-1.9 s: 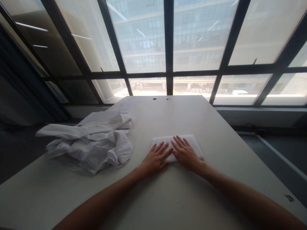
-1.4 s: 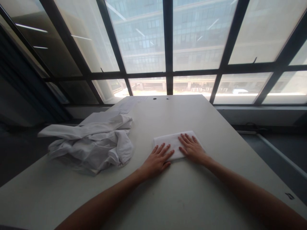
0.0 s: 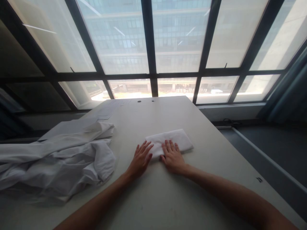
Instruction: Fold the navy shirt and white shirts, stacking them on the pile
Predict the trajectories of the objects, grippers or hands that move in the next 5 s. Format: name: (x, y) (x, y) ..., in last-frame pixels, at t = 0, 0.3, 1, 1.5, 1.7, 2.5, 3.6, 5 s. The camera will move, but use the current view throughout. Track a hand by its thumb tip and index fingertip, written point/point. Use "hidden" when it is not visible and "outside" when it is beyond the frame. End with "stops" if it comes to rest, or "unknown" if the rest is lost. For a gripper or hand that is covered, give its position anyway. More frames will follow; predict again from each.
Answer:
folded white shirt: (169, 142) (183, 129) (189, 117) stops
white long-sleeved shirt: (77, 163) (77, 163) (77, 163) (77, 163) (77, 163) (77, 163) (82, 164) (88, 165)
left hand: (152, 154)/(155, 146) (154, 158)/(156, 151) (154, 159)/(157, 151) (153, 160)/(157, 152) (153, 160)/(157, 152) (155, 159)/(156, 148) (78, 174)/(68, 164) (136, 154)/(140, 151)
right hand: (161, 156)/(163, 143) (177, 135)/(178, 129) (183, 124)/(187, 120) (184, 122)/(186, 117) (180, 127)/(180, 122) (156, 157)/(149, 148) (157, 157)/(152, 152) (138, 162)/(136, 144)

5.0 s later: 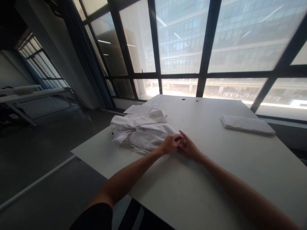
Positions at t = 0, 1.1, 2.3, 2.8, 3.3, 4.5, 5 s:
white long-sleeved shirt: (149, 133) (159, 120) (203, 142) (203, 142) (201, 140) (193, 144) (193, 144)
crumpled white shirt: (122, 131) (122, 131) (136, 133) (130, 135) stops
left hand: (179, 139)/(183, 137) (171, 133)/(177, 127) (169, 142)/(169, 136) (153, 143)/(156, 144) (146, 137)/(151, 140) (192, 149)/(194, 140) (198, 146)/(200, 138)
right hand: (179, 146)/(179, 131) (167, 139)/(164, 133) (235, 144)/(235, 144) (234, 143)/(234, 143) (233, 143)/(232, 141) (218, 132)/(215, 130) (208, 132)/(205, 128)

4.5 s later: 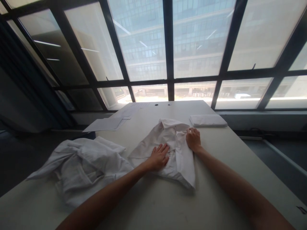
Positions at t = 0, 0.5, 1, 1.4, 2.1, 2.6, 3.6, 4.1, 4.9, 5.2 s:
white long-sleeved shirt: (169, 151) (168, 151) (169, 157) (166, 159) (167, 159) (163, 154) (159, 157) (161, 153) (167, 151) (174, 153)
left hand: (168, 158)/(169, 147) (173, 153)/(174, 144) (176, 160)/(173, 149) (161, 131)/(157, 129) (167, 123)/(162, 117) (156, 118)/(150, 109) (153, 126)/(150, 126) (156, 123)/(156, 120) (166, 132)/(164, 128) (166, 132)/(164, 128)
right hand: (188, 133)/(187, 132) (180, 135)/(177, 132) (178, 126)/(177, 123) (179, 127)/(179, 123) (180, 128)/(178, 124) (179, 125)/(180, 123) (176, 121)/(177, 117) (170, 132)/(173, 125) (193, 124)/(190, 123) (209, 137)/(206, 136)

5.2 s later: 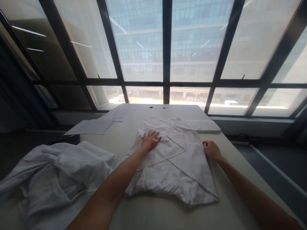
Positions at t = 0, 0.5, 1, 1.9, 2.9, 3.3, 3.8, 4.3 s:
right hand: (204, 143)/(202, 143) (191, 137)/(190, 136) (192, 128)/(196, 126) (186, 130)/(184, 131) (180, 146)/(181, 139) (182, 147)/(184, 141) (183, 147)/(185, 141) (186, 148)/(182, 142)

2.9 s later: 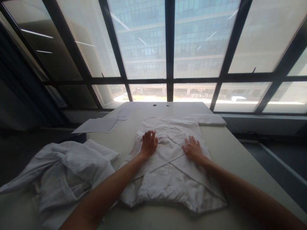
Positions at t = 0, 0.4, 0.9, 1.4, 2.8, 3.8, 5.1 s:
left hand: (156, 138)/(156, 133) (160, 150)/(162, 144) (152, 151)/(148, 141) (191, 153)/(185, 143) (20, 178)/(18, 178) (174, 174)/(177, 166) outside/(204, 211)
right hand: (184, 145)/(186, 138) (187, 147)/(189, 140) (188, 146)/(189, 141) (191, 148)/(187, 142) (162, 151)/(162, 142) (272, 158)/(272, 148) (291, 173)/(288, 159)

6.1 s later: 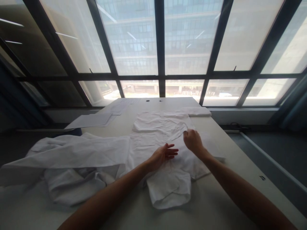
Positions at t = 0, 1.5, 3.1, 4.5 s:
left hand: (168, 142)/(175, 146) (142, 120)/(139, 119) (77, 142)/(77, 137) (181, 147)/(183, 131)
right hand: (185, 131)/(183, 136) (201, 138)/(198, 132) (190, 146)/(191, 140) unknown

